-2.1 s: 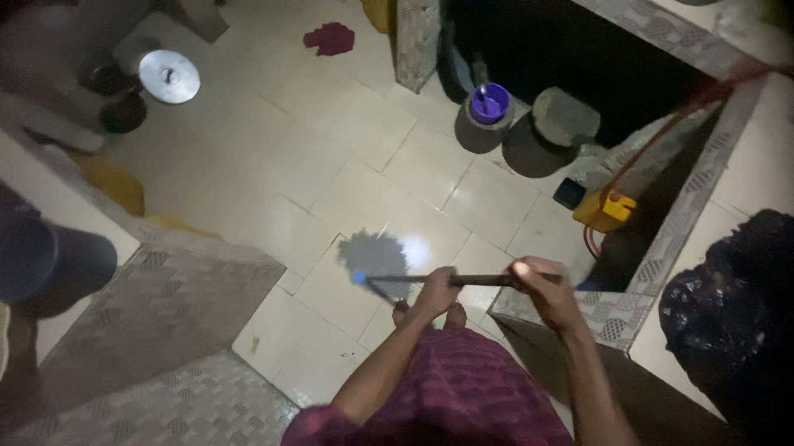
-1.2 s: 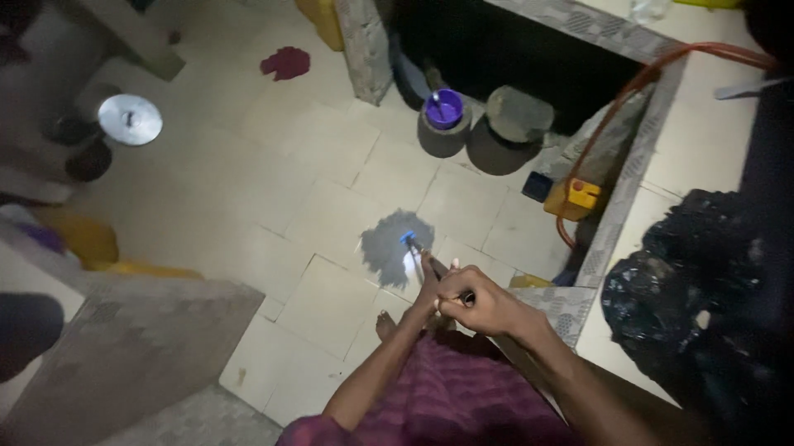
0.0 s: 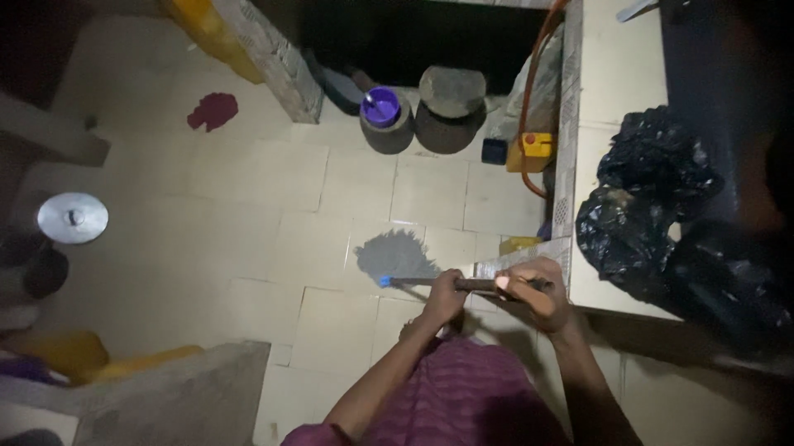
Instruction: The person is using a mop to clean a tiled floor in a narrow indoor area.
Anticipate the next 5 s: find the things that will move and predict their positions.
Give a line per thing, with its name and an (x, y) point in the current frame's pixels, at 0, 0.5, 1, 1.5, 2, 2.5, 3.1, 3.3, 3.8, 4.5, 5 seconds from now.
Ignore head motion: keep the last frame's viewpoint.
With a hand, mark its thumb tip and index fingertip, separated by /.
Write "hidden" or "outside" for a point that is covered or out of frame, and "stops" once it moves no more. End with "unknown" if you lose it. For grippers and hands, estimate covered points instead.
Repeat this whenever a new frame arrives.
grey string mop with dark handle: (392, 281) (390, 296) (446, 216) (449, 224) (384, 308) (387, 315) (461, 246) (456, 253) (394, 321) (434, 295) (454, 290)
left hand: (465, 291)/(461, 285) (438, 299)/(425, 279) (471, 250)/(464, 241) (500, 244)/(491, 237) (461, 290)/(458, 285) (473, 300)/(429, 284) (492, 271)/(493, 262) (497, 271)/(499, 261) (472, 315)/(465, 313) (481, 301)/(479, 302) (503, 314)/(503, 310)
right hand: (492, 286)/(497, 281) (444, 305)/(446, 292) (445, 292)/(451, 297) (513, 233)/(519, 254) (502, 258)/(509, 281) (488, 273)/(482, 294) (513, 268)/(521, 301) (527, 274)/(518, 283) (525, 277)/(527, 312) (487, 312)/(491, 335) (545, 326)/(544, 354)

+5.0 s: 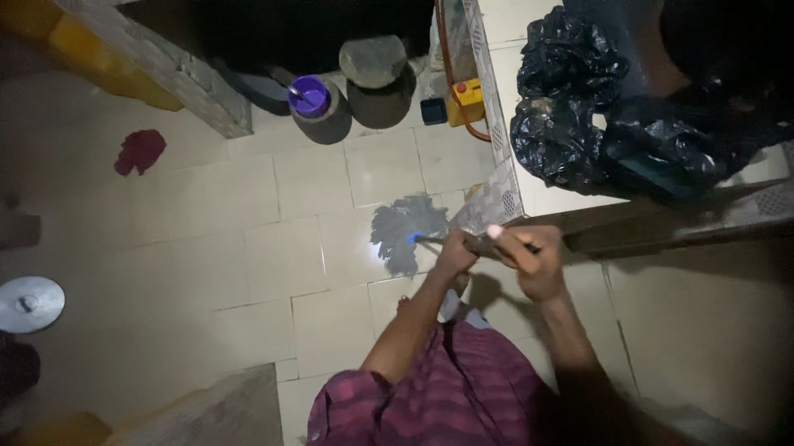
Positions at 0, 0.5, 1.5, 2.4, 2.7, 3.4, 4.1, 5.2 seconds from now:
grey string mop with dark handle: (419, 238) (381, 299) (492, 280) outside (488, 437) (522, 321) outside (610, 321)
left hand: (477, 252)/(476, 248) (452, 290)/(450, 291) (535, 254)/(529, 253) (489, 392)/(493, 402) (515, 361)/(516, 372) (563, 272)/(554, 265) (522, 393)/(520, 404) (608, 257)/(599, 254)
right hand: (498, 233)/(506, 260) (492, 265)/(508, 292) (615, 250)/(635, 269) (553, 426)/(588, 425) (595, 421)/(636, 414) (663, 296)/(696, 311) (593, 396)/(602, 416) outside

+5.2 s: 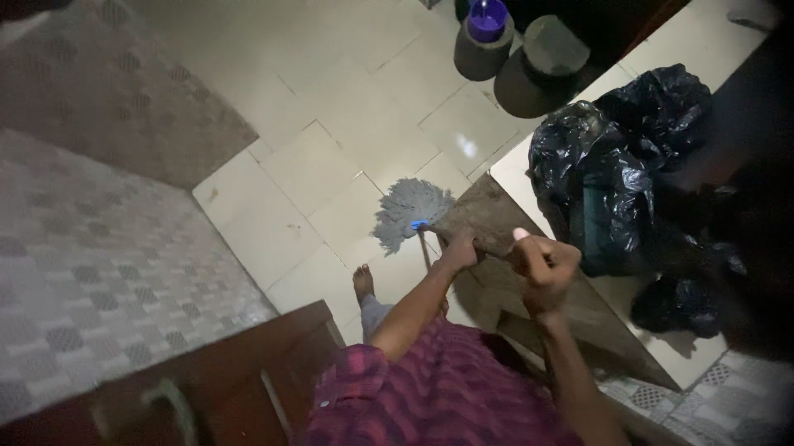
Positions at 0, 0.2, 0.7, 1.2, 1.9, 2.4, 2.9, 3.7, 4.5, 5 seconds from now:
grey string mop with dark handle: (424, 225) (408, 239) (309, 289) (328, 298) (371, 264) (299, 288) (239, 310) (359, 293) (277, 285) (308, 281)
left hand: (484, 247)/(482, 239) (474, 256)/(478, 240) (407, 287)/(401, 285) (395, 283)/(385, 280) (446, 280)/(453, 269) (410, 319)/(402, 319) (355, 325)/(352, 323) (428, 303)/(424, 309) (382, 308)/(376, 305) (382, 272)/(382, 283)
right hand: (525, 237)/(531, 269) (545, 252)/(548, 290) (466, 277)/(459, 293) (419, 310)/(437, 320) (471, 305)/(465, 323) (464, 336)/(459, 364) (359, 365)/(361, 373) (403, 362)/(420, 392) (401, 333)/(390, 347) (390, 313)/(419, 329)

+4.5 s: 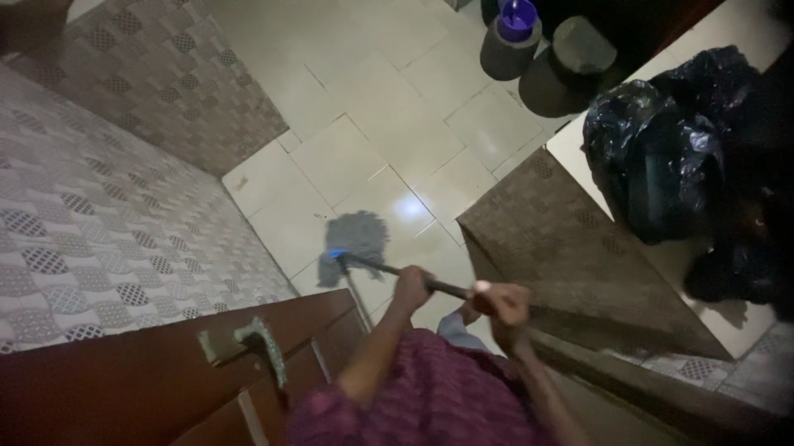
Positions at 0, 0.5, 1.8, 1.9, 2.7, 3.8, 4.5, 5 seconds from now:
grey string mop with dark handle: (345, 256) (378, 251) (408, 248) (417, 248) (468, 242) (463, 219) (441, 177) (480, 213)
left hand: (436, 284)/(429, 282) (437, 248)/(436, 260) (484, 279)/(475, 280) (488, 265)/(481, 268) (534, 279)/(523, 275) (537, 243)/(522, 254) (480, 236)/(471, 242) (525, 264)/(530, 250)
right hand: (484, 287)/(473, 301) (476, 267)/(503, 281) (542, 281)/(543, 304) (545, 271)/(550, 295) (613, 279)/(614, 273) (613, 265)/(600, 275) (503, 276)/(531, 283) (597, 292)/(594, 301)

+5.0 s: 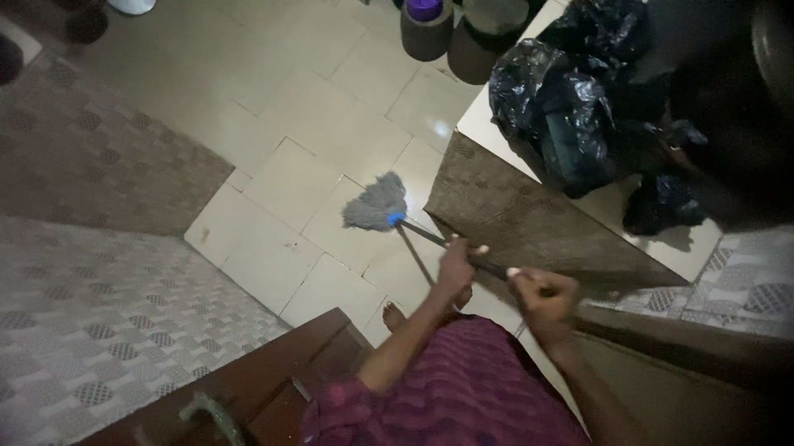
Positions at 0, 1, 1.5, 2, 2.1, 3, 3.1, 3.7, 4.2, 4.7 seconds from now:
grey string mop with dark handle: (401, 221) (331, 269) (315, 317) (344, 257) (356, 248) (302, 276) (291, 286) (277, 308) (347, 219) (343, 245)
left hand: (466, 253)/(468, 238) (422, 316)/(416, 311) (370, 298)/(371, 300) (383, 272)/(384, 269) (394, 264)/(394, 257) (401, 285)/(390, 291) (388, 290)/(380, 291) (348, 290)/(345, 298) (412, 238)/(403, 232) (425, 255)/(415, 254)
right hand: (515, 274)/(514, 284) (467, 338)/(462, 348) (399, 346)/(425, 350) (395, 336)/(420, 339) (401, 320)/(421, 328) (428, 269)/(434, 294) (408, 270)/(403, 293) (342, 317)/(360, 328) (379, 256)/(395, 276) (441, 233)/(438, 252)

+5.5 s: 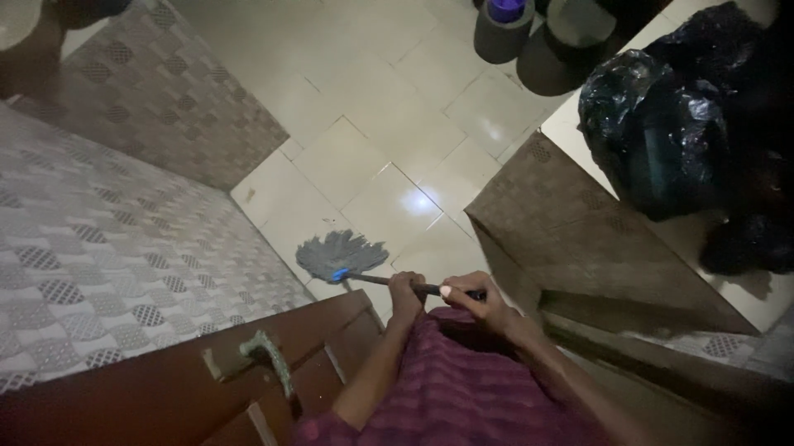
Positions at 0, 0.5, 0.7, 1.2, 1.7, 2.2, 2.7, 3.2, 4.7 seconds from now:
grey string mop with dark handle: (347, 275) (447, 253) (498, 259) (578, 309) (504, 241) (418, 190) (488, 228) (549, 287) (523, 283)
left hand: (421, 273)/(413, 285) (523, 264)/(513, 271) (582, 282)/(562, 288) (632, 359)/(630, 337) (552, 318)/(540, 307) (461, 249)/(449, 250) (539, 291)/(532, 285) (579, 369)/(566, 356) (570, 331)/(555, 329)
right hand: (444, 293)/(462, 305) (575, 287)/(563, 286) (650, 308)/(635, 312) (772, 378)/(756, 404) (667, 360)/(651, 378) (494, 279)/(497, 288) (592, 309)/(577, 315) (680, 395)/(662, 418) (646, 382)/(643, 401)

